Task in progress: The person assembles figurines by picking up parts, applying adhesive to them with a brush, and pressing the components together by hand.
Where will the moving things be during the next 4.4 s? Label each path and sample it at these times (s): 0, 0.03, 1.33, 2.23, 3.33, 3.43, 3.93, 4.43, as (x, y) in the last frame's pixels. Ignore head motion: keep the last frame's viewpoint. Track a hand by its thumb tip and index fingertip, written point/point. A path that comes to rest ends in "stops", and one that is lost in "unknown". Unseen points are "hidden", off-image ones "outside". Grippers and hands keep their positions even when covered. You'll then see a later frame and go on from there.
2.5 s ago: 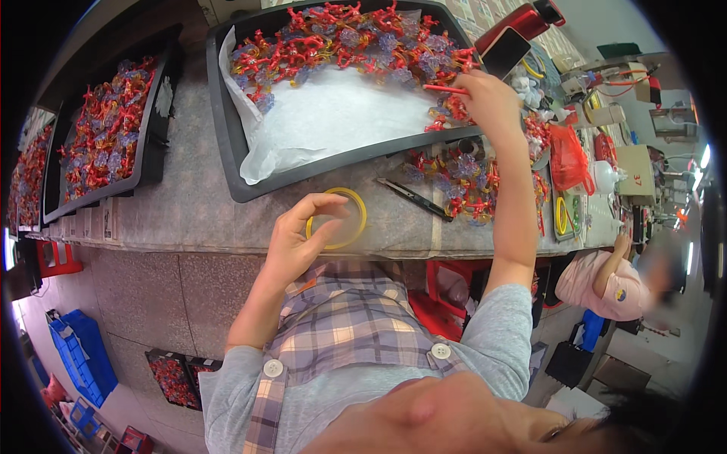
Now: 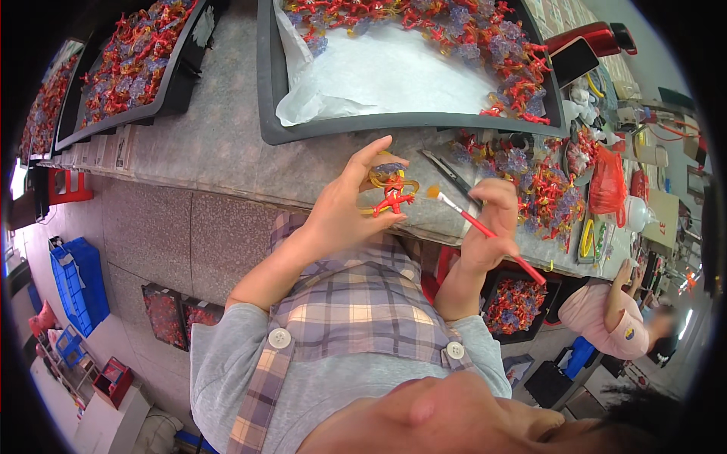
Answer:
red-handled paintbrush: (484, 230) (484, 234) (497, 230) (480, 242) (578, 182) (575, 167) (537, 196) (462, 234)
red figurine with purple base: (391, 191) (391, 191) (403, 205) (401, 201) (386, 178) (386, 177) (397, 180) (397, 188)
left hand: (403, 217)/(389, 137) (403, 216)/(389, 137) (415, 231)/(400, 153) (404, 225)/(404, 147) (396, 203)/(392, 143) (398, 203)/(393, 144) (405, 205)/(398, 149) (404, 205)/(399, 155)
right hand: (502, 229)/(461, 193) (507, 239)/(459, 201) (505, 207)/(468, 206) (443, 204)/(445, 217) (570, 168)/(570, 163) (562, 156)/(557, 154) (537, 185)/(523, 182) (428, 195)/(432, 201)

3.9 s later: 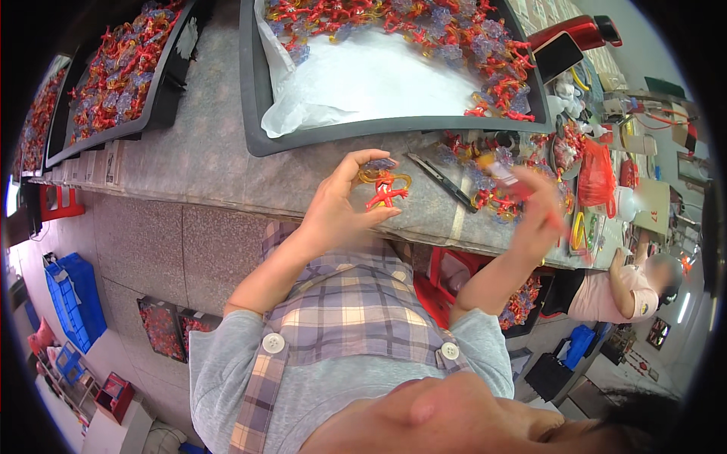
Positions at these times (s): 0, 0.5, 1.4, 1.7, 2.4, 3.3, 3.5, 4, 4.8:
red-handled paintbrush: (527, 195) (453, 236) (448, 204) (519, 107) (482, 91) (445, 215) (456, 214) (450, 216) (450, 233)
red figurine with purple base: (385, 185) (386, 193) (387, 193) (372, 195) hidden hidden hidden hidden hidden
red figurine with purple base: hidden hidden hidden hidden (488, 102) (395, 190) (395, 197) stops
left hand: (394, 209)/(385, 153) (394, 210)/(387, 159) (386, 206)/(394, 152) (362, 183)/(371, 163) (361, 178)/(363, 168) (392, 206)/(397, 184) (391, 206)/(397, 191) stops
right hand: (527, 184)/(512, 181) (417, 199)/(421, 205) (421, 187)/(433, 168) (498, 87)/(500, 78) (485, 95)/(479, 90) (410, 201)/(415, 195) (426, 193)/(422, 181) (417, 198)/(414, 189) (408, 214)/(421, 209)

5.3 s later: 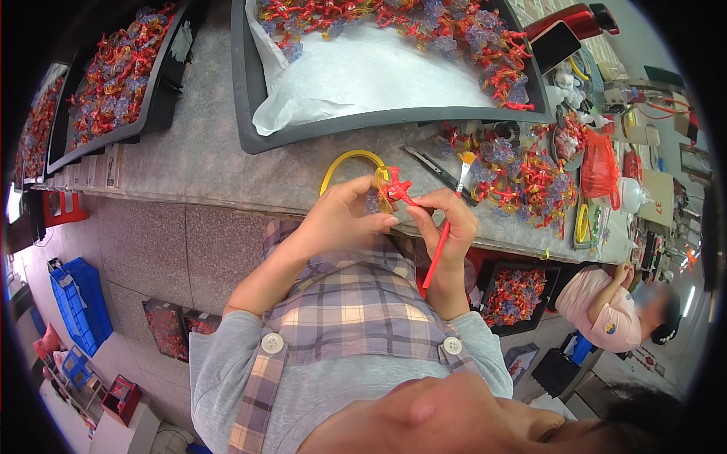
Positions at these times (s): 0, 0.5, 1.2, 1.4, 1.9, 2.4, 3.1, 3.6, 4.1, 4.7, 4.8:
red-handled paintbrush: (448, 225) (467, 221) (416, 227) (421, 228) (408, 208) (464, 194) (452, 193) (457, 194) (471, 200) (469, 202) (518, 220)
red figurine with purple base: (393, 193) (373, 171) (387, 147) (390, 146) (386, 147) (400, 161) (404, 167) (405, 170) (399, 189) (414, 197) (480, 195)
left hand: (392, 222)/(390, 190) (383, 198)/(370, 169) (402, 168)/(382, 149) (401, 166)/(382, 147) (400, 167)/(378, 146) (409, 187)/(400, 155) (417, 197)/(401, 166) (419, 197)/(409, 161) (399, 217)/(400, 183) (412, 220)/(415, 190) (412, 217)/(415, 184)
right hand: (406, 205)/(416, 200) (448, 191)/(455, 174) (399, 208)/(404, 203) (404, 207)/(407, 199) (408, 196)/(414, 194) (441, 168)/(434, 159) (423, 165)/(430, 160) (423, 171)/(434, 166) (424, 198)/(429, 176) (434, 200)/(439, 195) (502, 203)/(504, 202)

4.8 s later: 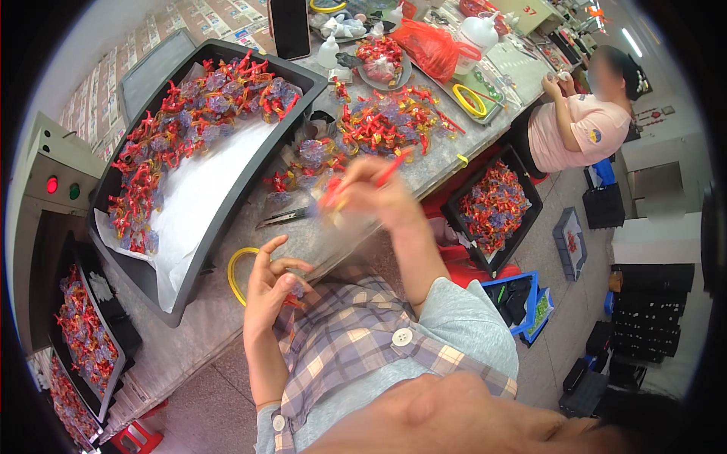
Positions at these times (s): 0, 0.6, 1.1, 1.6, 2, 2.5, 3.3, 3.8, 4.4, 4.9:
red-handled paintbrush: (377, 184) (387, 180) (305, 91) (326, 200) (301, 231) (311, 235) (314, 239) (323, 244) (326, 246) (324, 252)
red figurine with purple base: (333, 200) (347, 171) hidden hidden hidden hidden hidden hidden hidden hidden
red figurine with purple base: hidden hidden (287, 101) (283, 236) (270, 261) (268, 260) (273, 264) (278, 267) stops
left hand: (292, 274)/(289, 242) (280, 273)/(282, 251) (268, 285)/(270, 265) (281, 277)/(251, 248) (274, 276)/(258, 253) (277, 277)/(247, 239) (282, 280)/(254, 242) (269, 283)/(269, 248) (276, 283)/(273, 248) (294, 279)/(278, 251)
right hand: (348, 189)/(351, 185) (371, 154)/(367, 148) (298, 99)/(300, 92) (287, 208)/(278, 203) (273, 250)/(266, 243) (280, 252)/(268, 239) (287, 259)/(273, 244) (294, 262)/(280, 246) (296, 261)/(282, 247) (294, 261)/(279, 260)

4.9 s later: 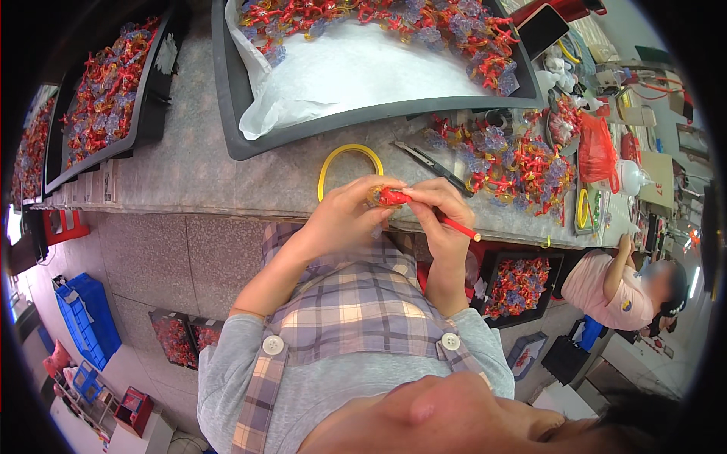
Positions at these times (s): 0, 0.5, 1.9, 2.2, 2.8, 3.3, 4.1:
red-handled paintbrush: (448, 221) (441, 238) (393, 197) (414, 200) (408, 201) (408, 191) (468, 174)
red figurine with purple base: (389, 197) (387, 199) (370, 141) (376, 143) (383, 144) (385, 144) (398, 167)
left hand: (388, 214)/(399, 180) (378, 196)/(392, 170) (382, 154)/(372, 147) (384, 154)/(372, 145) (392, 155)/(377, 147) (393, 156)/(379, 145) (410, 189)/(403, 167)
right hand: (410, 202)/(406, 191) (403, 210)/(396, 206) (391, 197)/(395, 189) (406, 194)/(410, 192) (399, 192)/(404, 188) (407, 187)/(414, 184) (448, 157)/(425, 156)

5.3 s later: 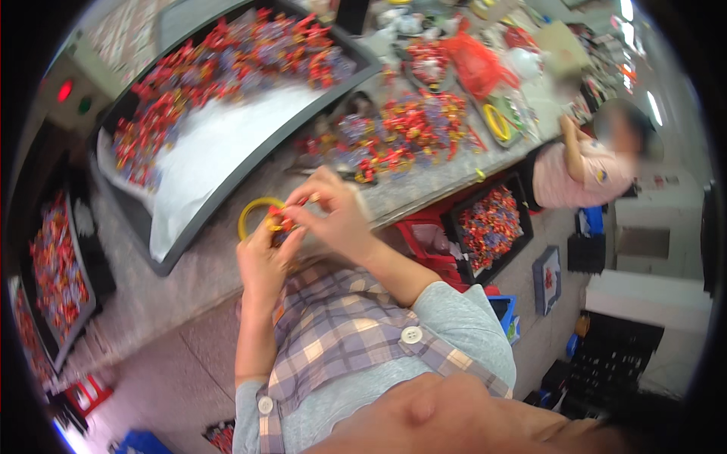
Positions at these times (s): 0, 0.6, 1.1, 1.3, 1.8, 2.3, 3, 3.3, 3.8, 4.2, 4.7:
red-handled paintbrush: (324, 199) (316, 204) (331, 236) (362, 246) (371, 227) (416, 132) (390, 142) (332, 198) (339, 201) (338, 206) (346, 236)
red figurine with purple base: (279, 221) (272, 220) (285, 226) (330, 200) (351, 184) hidden hidden hidden hidden hidden hidden
red figurine with purple base: hidden hidden hidden hidden hidden hidden (324, 145) (283, 210) (284, 223) (285, 229) (286, 231)
small translucent purple base piece: hidden hidden hidden (298, 232) (283, 235) (280, 238) (276, 241) (274, 243) (271, 255) (270, 259) hidden
left hand: (300, 229)/(286, 217) (285, 226)/(275, 217) (287, 238)/(273, 209) (324, 226)/(307, 192) (306, 228)/(286, 197) (264, 225)/(265, 216) (294, 240)/(276, 209) (301, 236)/(260, 193) (297, 248)/(262, 203) (295, 255)/(265, 208) (292, 256)/(266, 209)
right hand: (288, 212)/(291, 204) (285, 217)/(285, 206) (301, 237)/(297, 225) (337, 216)/(330, 212) (358, 194)/(352, 191) (388, 125)/(391, 114) (334, 146)/(334, 124) (302, 206)/(300, 200) (304, 205)/(294, 190) (301, 216)/(296, 205) (299, 227)/(297, 216)

